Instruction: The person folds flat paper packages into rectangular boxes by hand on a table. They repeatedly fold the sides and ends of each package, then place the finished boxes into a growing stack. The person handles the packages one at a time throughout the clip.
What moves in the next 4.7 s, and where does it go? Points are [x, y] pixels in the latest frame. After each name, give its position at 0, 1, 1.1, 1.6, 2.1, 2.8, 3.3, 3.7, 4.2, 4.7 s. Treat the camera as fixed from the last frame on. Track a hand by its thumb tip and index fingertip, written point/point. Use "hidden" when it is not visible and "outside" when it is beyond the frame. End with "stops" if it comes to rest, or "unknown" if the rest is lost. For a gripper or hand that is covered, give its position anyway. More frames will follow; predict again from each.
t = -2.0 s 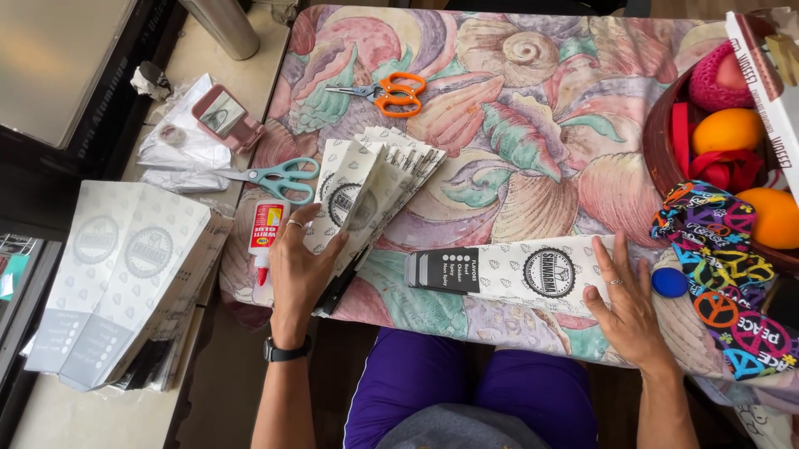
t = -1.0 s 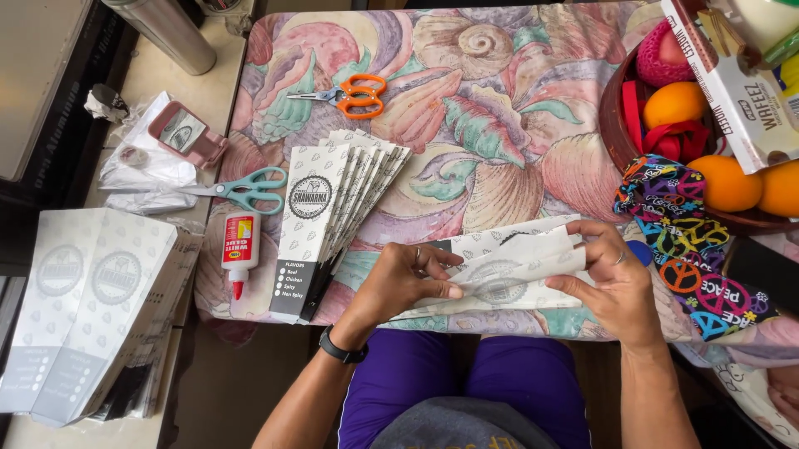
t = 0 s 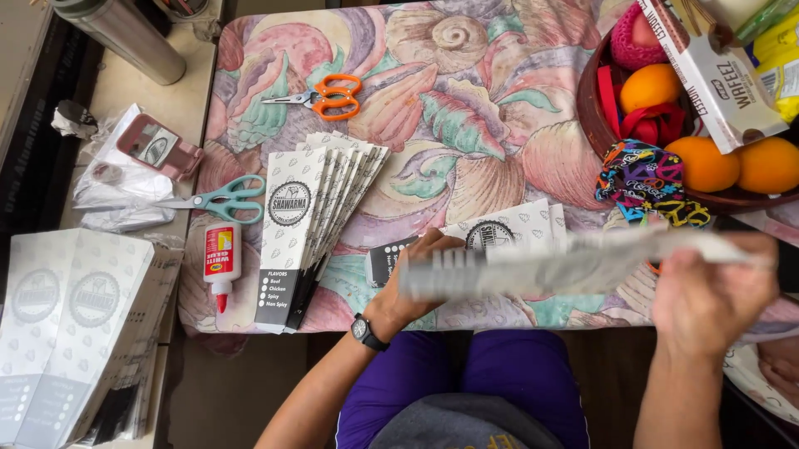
bunch of folded shawarma wrappers: [549, 266] [469, 168] stops
left hand: [459, 271]/[464, 258] [466, 280]/[472, 271] [468, 280]/[473, 271] [445, 280]/[445, 278] [444, 277]/[442, 279] [449, 286]/[455, 283] [413, 277]/[411, 272] [495, 254]/[503, 223] [430, 274]/[378, 239] [383, 284]/[386, 271]
right hand: [682, 246]/[721, 245] [537, 286]/[530, 277] [548, 289]/[547, 278] [539, 281]/[538, 280] [536, 280]/[538, 281] [498, 278]/[523, 280] [493, 282]/[518, 218] [491, 285]/[512, 223] [491, 281]/[516, 217] [495, 283]/[511, 216]

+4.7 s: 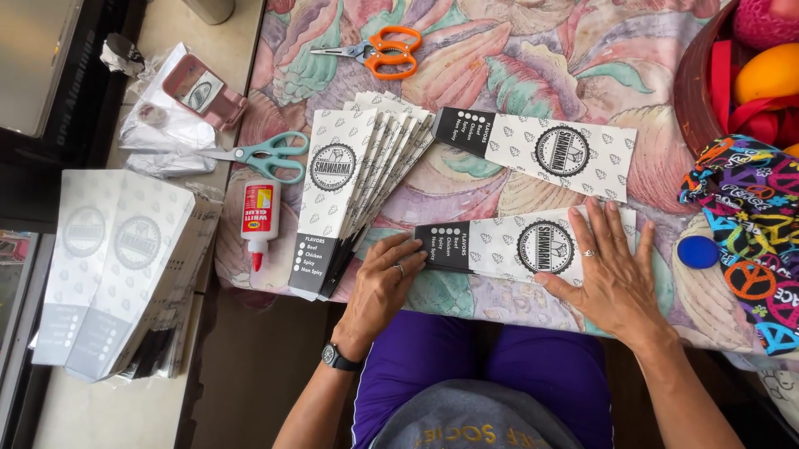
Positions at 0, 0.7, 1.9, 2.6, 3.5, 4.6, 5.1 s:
bunch of folded shawarma wrappers: [537, 148] [537, 148] [537, 148] [570, 148] [525, 305] [585, 422] [552, 335]
left hand: [421, 265]/[426, 253] [534, 250]/[538, 214] [472, 271]/[426, 214] [490, 232]/[479, 198] [509, 291]/[502, 287] [509, 250]/[501, 256] [525, 345]/[521, 313]
right hand: [543, 280]/[573, 209] [543, 280]/[572, 207] [613, 225]/[620, 198] [649, 148]/[661, 146] [560, 295]/[562, 283] outside/[668, 448] [582, 330]/[601, 336]

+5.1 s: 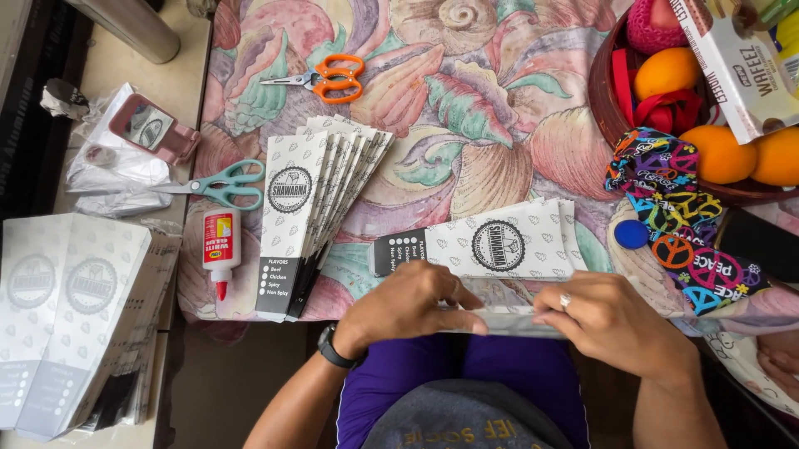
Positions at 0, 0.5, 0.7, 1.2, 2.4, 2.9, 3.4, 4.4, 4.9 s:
bunch of folded shawarma wrappers: [506, 322] [493, 303] [494, 302] [553, 305] [500, 303] [540, 349] [537, 345] [483, 310] [524, 359]
left hand: [481, 333]/[478, 306] [475, 299]/[465, 296] [480, 306]/[468, 301] [454, 223]/[447, 219] [484, 296]/[472, 294] [445, 216]/[432, 216] [465, 267]/[431, 266] [468, 280]/[467, 285] [424, 220]/[436, 233]
right hand: [532, 313]/[548, 316] [511, 303]/[515, 275] [511, 298]/[519, 273] [613, 323]/[602, 327] [522, 295]/[526, 278] [572, 385]/[573, 386] [557, 350]/[561, 354] [525, 313]/[546, 313] [580, 379]/[573, 390]

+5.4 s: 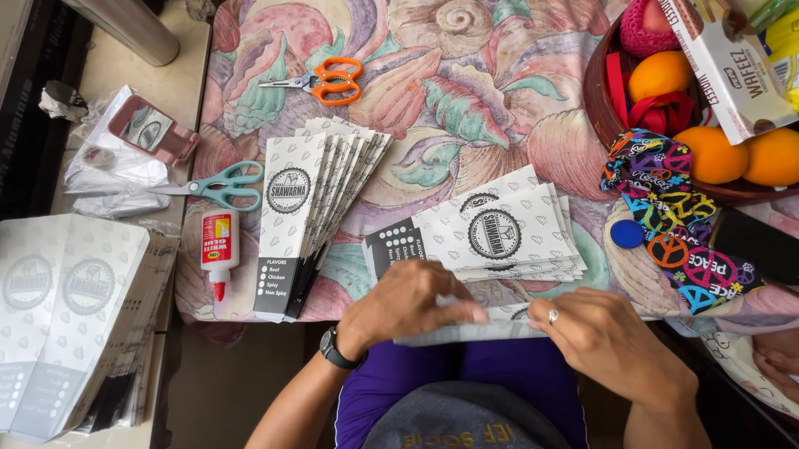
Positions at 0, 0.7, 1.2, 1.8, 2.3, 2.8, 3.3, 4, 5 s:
bunch of folded shawarma wrappers: [493, 322] [494, 308] [522, 340] [497, 308] [493, 318] [525, 322] [502, 277] hidden hidden
shawarma paper wrapper: hidden hidden [479, 215] [465, 231] [465, 231] hidden hidden hidden hidden
left hand: [482, 322]/[469, 307] [477, 308]/[468, 303] [443, 225]/[432, 230] [474, 303]/[472, 300] [478, 300]/[465, 301] [446, 235]/[438, 241] [423, 248]/[424, 261] [443, 306]/[430, 208] [240, 341]/[291, 322]
right hand: [538, 314]/[550, 327] [521, 302]/[536, 299] [572, 382]/[570, 378] [531, 285]/[538, 297] [514, 296]/[518, 279] [549, 329]/[534, 296] [593, 288]/[572, 287] [508, 293]/[462, 199] [631, 319]/[621, 315]

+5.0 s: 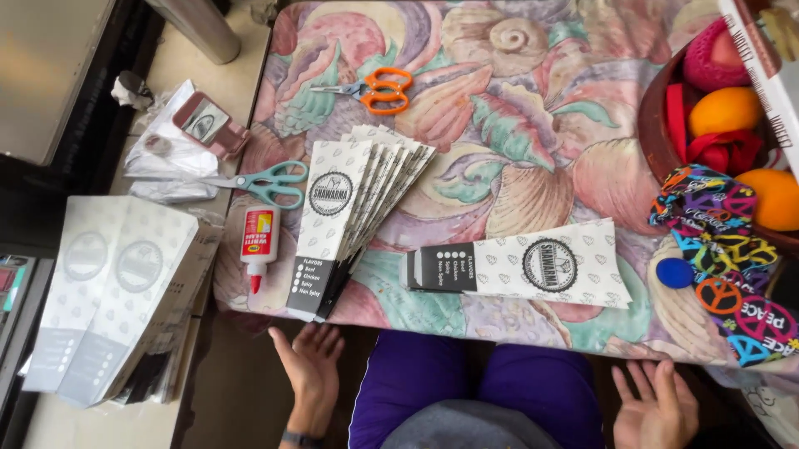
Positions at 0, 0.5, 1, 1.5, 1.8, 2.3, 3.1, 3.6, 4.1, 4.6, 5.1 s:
bunch of folded shawarma wrappers: [325, 218] [325, 218] [325, 218] [325, 218] [325, 218] [325, 218] [325, 218] [331, 214] [485, 203] [534, 244] [553, 286]
table with seashell tablecloth: [506, 175] [506, 177] [504, 173] [514, 162] [517, 159] [517, 155] [517, 162] stops
left hand: [269, 335]/[317, 322] [254, 311]/[297, 270] [251, 313]/[298, 270] [252, 307]/[293, 268] [254, 307]/[295, 269] [255, 309]/[295, 271] [329, 266]/[316, 262] [335, 234]/[334, 235] [465, 222]/[457, 231] [508, 240]/[503, 236] [504, 213]/[495, 214]
right hand: [670, 363]/[658, 357] [672, 341]/[666, 325] [668, 342]/[669, 327] [667, 343]/[667, 328] [667, 344]/[669, 326] [667, 346]/[669, 329] [606, 407]/[596, 386] [575, 382]/[561, 339] [629, 271]/[629, 249] [565, 254]/[567, 237] [597, 300]/[577, 316]

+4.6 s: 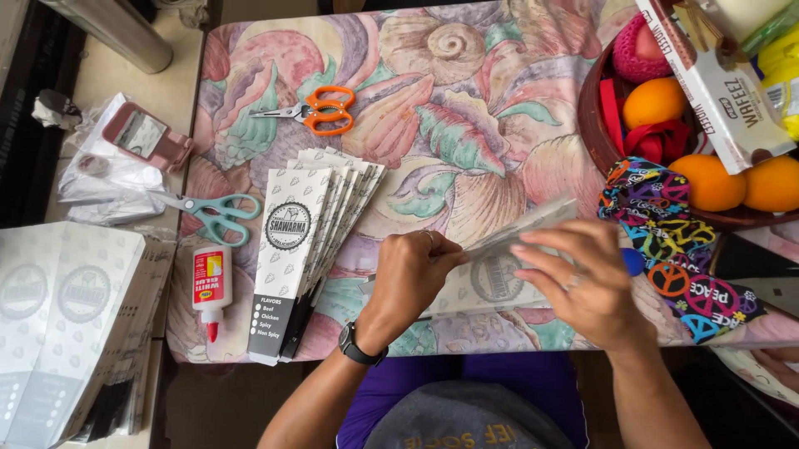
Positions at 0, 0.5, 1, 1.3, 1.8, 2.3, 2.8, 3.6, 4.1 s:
bunch of folded shawarma wrappers: [487, 259] [507, 304] [535, 385] [498, 337] [497, 325] [500, 327] [530, 392] [497, 338] [484, 343]
shawarma paper wrapper: hidden [489, 234] [487, 250] [477, 262] [477, 262] [477, 262] hidden hidden hidden
shawarma paper wrapper: hidden hidden hidden hidden hidden hidden [488, 250] [480, 271] [480, 271]
left hand: [463, 256]/[458, 252] [457, 227]/[449, 229] [459, 257]/[468, 276] [485, 288]/[482, 278] [483, 309]/[474, 309] [493, 320]/[478, 312] [452, 225]/[427, 237] [484, 333]/[471, 328] [482, 325]/[475, 324]
right hand: [517, 267]/[515, 252] [550, 312]/[535, 329] [591, 393]/[582, 396] [556, 323]/[540, 327] [511, 311]/[512, 298] [511, 317]/[522, 292] [584, 431]/[574, 418] [530, 312]/[535, 331] [509, 316]/[520, 300]

